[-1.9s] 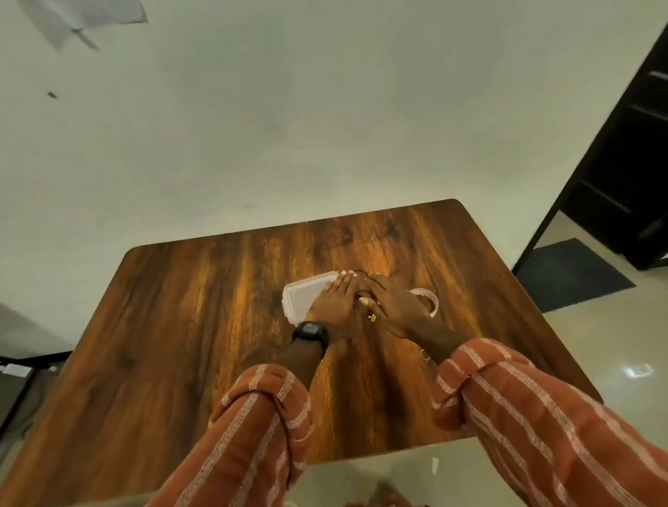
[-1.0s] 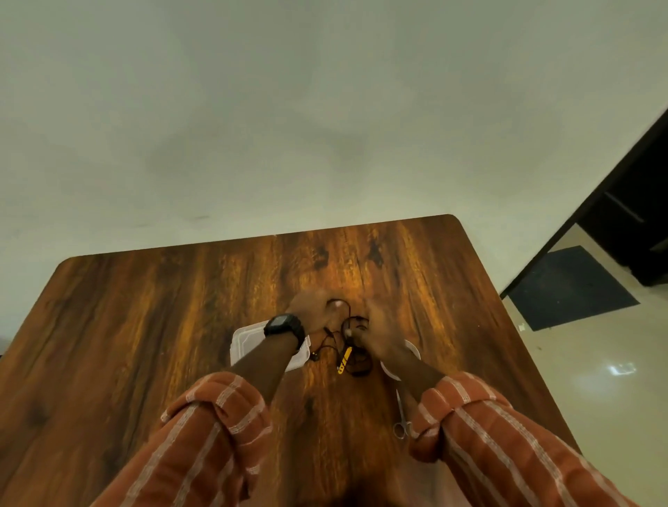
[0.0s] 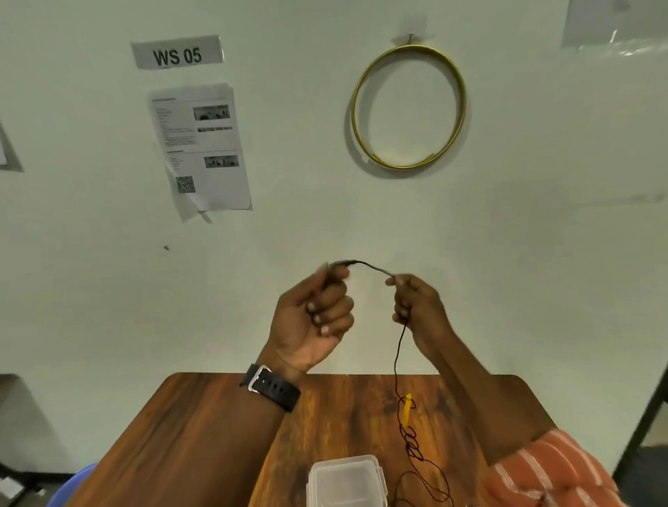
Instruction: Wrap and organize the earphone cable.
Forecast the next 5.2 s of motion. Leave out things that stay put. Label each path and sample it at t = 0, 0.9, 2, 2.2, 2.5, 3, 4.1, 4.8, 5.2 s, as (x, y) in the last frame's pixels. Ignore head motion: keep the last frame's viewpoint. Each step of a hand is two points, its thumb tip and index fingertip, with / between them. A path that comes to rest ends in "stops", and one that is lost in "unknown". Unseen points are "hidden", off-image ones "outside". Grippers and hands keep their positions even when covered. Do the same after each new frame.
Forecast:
black earphones with yellow tag: (399, 371) (365, 331) (408, 281) (381, 298) (342, 296) (369, 292) (372, 333) (363, 357) (376, 420)
left hand: (333, 267)/(355, 268) (316, 236)/(343, 231) (368, 307)/(394, 317) (355, 267)/(393, 266) (345, 254)/(353, 259) (341, 241)/(372, 238) (360, 311)/(368, 323) (343, 329)/(352, 347) (361, 397)/(374, 408)
right hand: (394, 286)/(381, 291) (370, 343)/(360, 354) (424, 269)/(416, 286) (398, 293)/(385, 299) (401, 341)/(387, 356) (377, 327)/(364, 336) (396, 324)/(381, 330) (374, 343)/(371, 358) (387, 413)/(370, 412)

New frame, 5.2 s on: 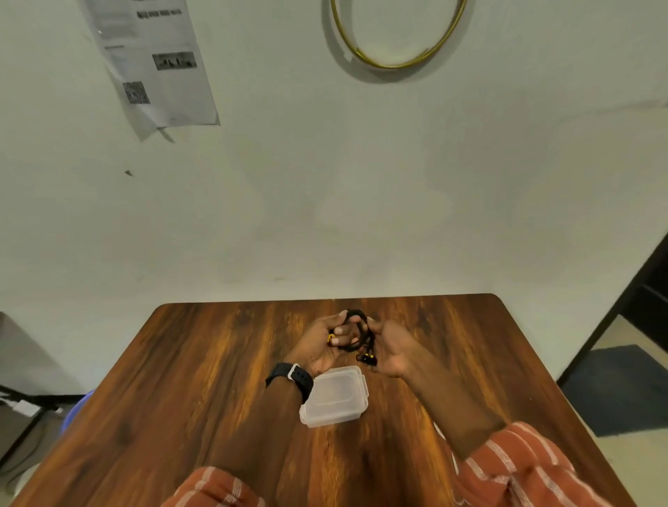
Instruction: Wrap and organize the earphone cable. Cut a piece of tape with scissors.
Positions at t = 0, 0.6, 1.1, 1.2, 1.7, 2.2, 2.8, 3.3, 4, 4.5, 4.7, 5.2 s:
black earphones with yellow tag: (358, 335) (367, 418) (365, 443) (365, 441) (370, 449) stops
white tape roll: (450, 413) (450, 413) (450, 413) (450, 413) (450, 413) (450, 413) (383, 375) (364, 357) (375, 391) stops
small metal scissors: hidden hidden (461, 489) (461, 489) (461, 489) (461, 489) (461, 489) (461, 489) (455, 489) (450, 490) (432, 464) (425, 402)
left hand: (344, 316)/(356, 324) (357, 411)/(356, 411) (355, 433)/(357, 431) (356, 431)/(357, 433) (352, 425)/(345, 429) (339, 430)/(343, 419) (363, 356)/(364, 347) (339, 339)/(342, 342) (346, 354)/(348, 356) (340, 358)/(342, 359) (338, 358)/(339, 358) (339, 351)/(339, 351)
right hand: (369, 329)/(352, 329) (380, 417)/(374, 414) (374, 438)/(369, 435) (376, 435)/(371, 433) (384, 437)/(385, 430) (450, 456)/(454, 436) (396, 392)/(390, 388) (378, 362)/(375, 359) (442, 458)/(448, 458) (448, 494)/(450, 499) (431, 481)/(440, 487) (409, 419)/(409, 404)

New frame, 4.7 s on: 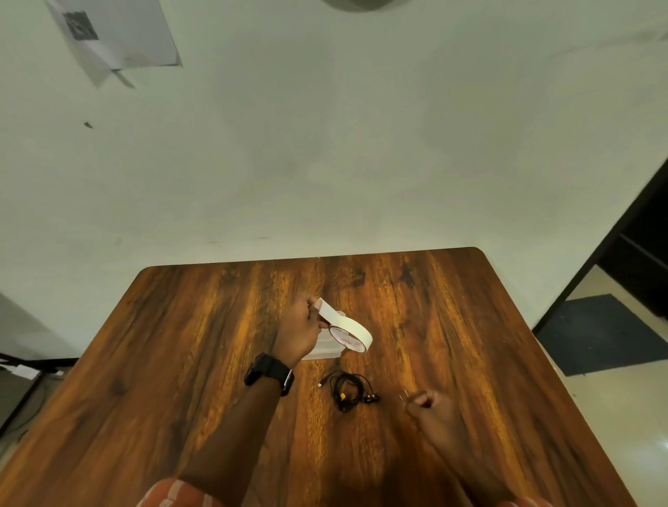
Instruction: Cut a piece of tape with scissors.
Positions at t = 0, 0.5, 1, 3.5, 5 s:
white tape roll: (351, 335) (348, 335) (348, 334) (340, 362) hidden
small metal scissors: (408, 398) (402, 343) (408, 329) (417, 411) (417, 411)
left hand: (318, 306)/(318, 306) (318, 299)/(318, 300) (325, 292)/(325, 295) (329, 315)/(330, 319) (352, 353)/(352, 353)
right hand: (406, 412)/(414, 417) (386, 359)/(385, 346) (388, 342)/(382, 327) (380, 359)/(391, 368) (364, 360)/(357, 363)

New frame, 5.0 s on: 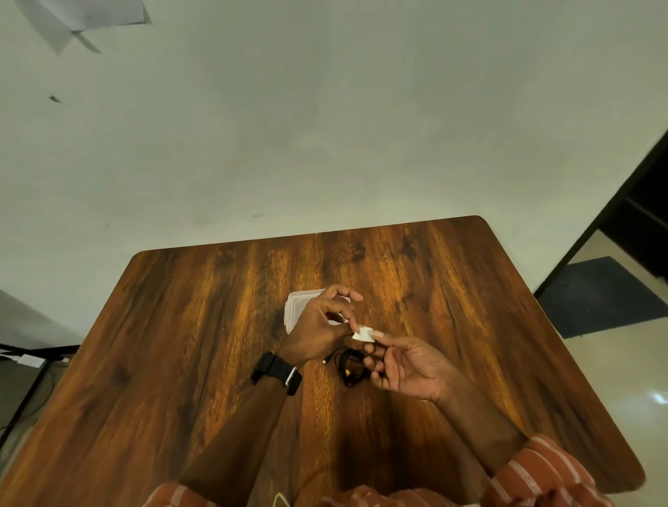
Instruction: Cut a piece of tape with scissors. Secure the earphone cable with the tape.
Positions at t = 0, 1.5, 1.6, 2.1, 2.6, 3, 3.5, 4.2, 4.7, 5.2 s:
black earphones with yellow tag: (350, 366) (358, 367) (357, 368) (364, 358) (373, 339) (370, 319) (370, 306) (358, 296) (353, 301) (348, 302)
small piece of white tape: (363, 335) (410, 379) (399, 377) (374, 362) (368, 337) (376, 321) (373, 312) (370, 297) (362, 293) (351, 297)
left hand: (356, 331)/(356, 331) (357, 358)/(359, 356) (355, 355)/(354, 355) (366, 349)/(367, 352) (372, 334)/(375, 338) (364, 319)/(366, 317) (366, 306)/(367, 302) (369, 308)/(371, 304) (349, 299)/(354, 303) (345, 295)/(350, 302)
right hand: (369, 339)/(362, 341) (407, 387)/(403, 387) (397, 386)/(394, 385) (372, 366)/(373, 365) (369, 342)/(368, 341) (377, 327)/(372, 322) (380, 311)/(377, 296) (366, 310)/(371, 300) (361, 301)/(364, 292) (356, 303)/(357, 293)

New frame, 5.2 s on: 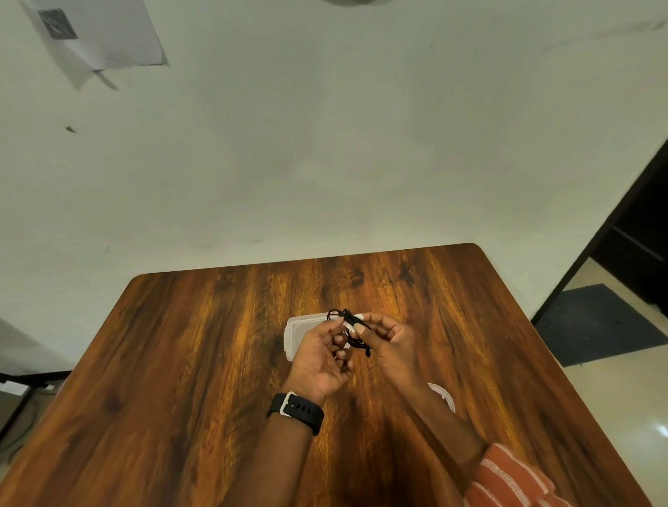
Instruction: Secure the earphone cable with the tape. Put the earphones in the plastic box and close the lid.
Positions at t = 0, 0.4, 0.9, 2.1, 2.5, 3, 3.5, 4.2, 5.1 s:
black earphones with yellow tag: (350, 328) (348, 333) (345, 343) (342, 364) (360, 372) (393, 339) (361, 338) (333, 368) (333, 368)
small piece of white tape: (353, 323) (349, 324) (349, 330) (341, 345) (356, 360) (397, 330) (365, 324) (335, 362) (335, 362)
translucent plastic lid: (305, 331) (305, 331) (305, 331) (305, 331) (305, 331) (330, 335) (297, 366) (260, 367) (334, 359)
clear plastic box with orange latches: (303, 337) (303, 337) (303, 337) (303, 337) (303, 337) (332, 340) (333, 364) stops
left hand: (347, 322)/(352, 329) (342, 318)/(344, 328) (352, 344)/(339, 292) (336, 344)/(339, 344) (348, 352)/(337, 334) (317, 370)/(318, 323) (294, 403)/(273, 367) (228, 368)/(228, 368) (306, 358)/(301, 361)
right hand: (357, 330)/(358, 319) (353, 333)/(354, 324) (357, 336)/(353, 329) (348, 349)/(342, 339) (366, 360)/(360, 354) (399, 325)/(396, 322) (367, 327)/(365, 322) (346, 352)/(340, 350) (363, 357)/(363, 346)

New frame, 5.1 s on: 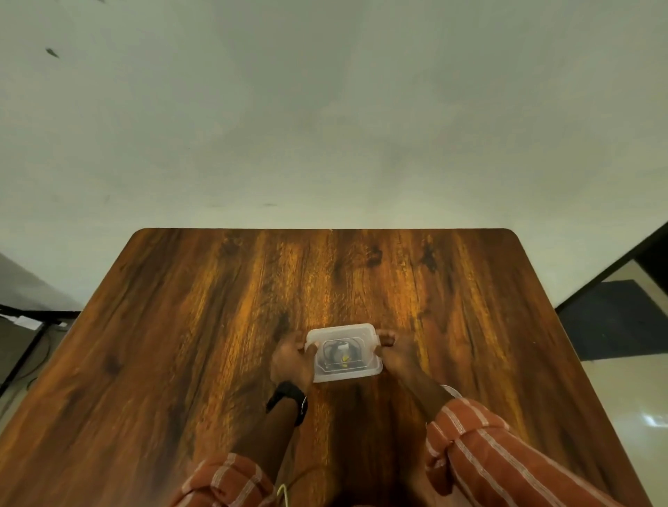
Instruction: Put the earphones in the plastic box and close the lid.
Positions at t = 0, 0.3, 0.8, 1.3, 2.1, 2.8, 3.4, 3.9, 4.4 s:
white tape roll: (451, 392) (451, 392) (451, 392) (442, 398) (371, 339) (334, 351) stops
small metal scissors: (436, 430) (436, 430) (436, 430) (436, 430) (436, 430) (436, 430) (422, 417) (381, 351) (363, 377)
left hand: (314, 344)/(308, 346) (312, 344)/(314, 352) (310, 359)/(313, 368) (306, 358)/(310, 361) (303, 362)/(305, 352) (302, 363)/(309, 360) (304, 366)/(310, 361) (309, 370)/(317, 370) (309, 369)/(313, 377)
right hand: (375, 350)/(376, 337) (374, 353)/(379, 353) (373, 353)/(377, 354) (417, 403)/(427, 395) (375, 380)/(366, 356) (386, 382)/(399, 368) (408, 482)/(414, 471) (387, 338)/(384, 336) (377, 357)/(378, 349)

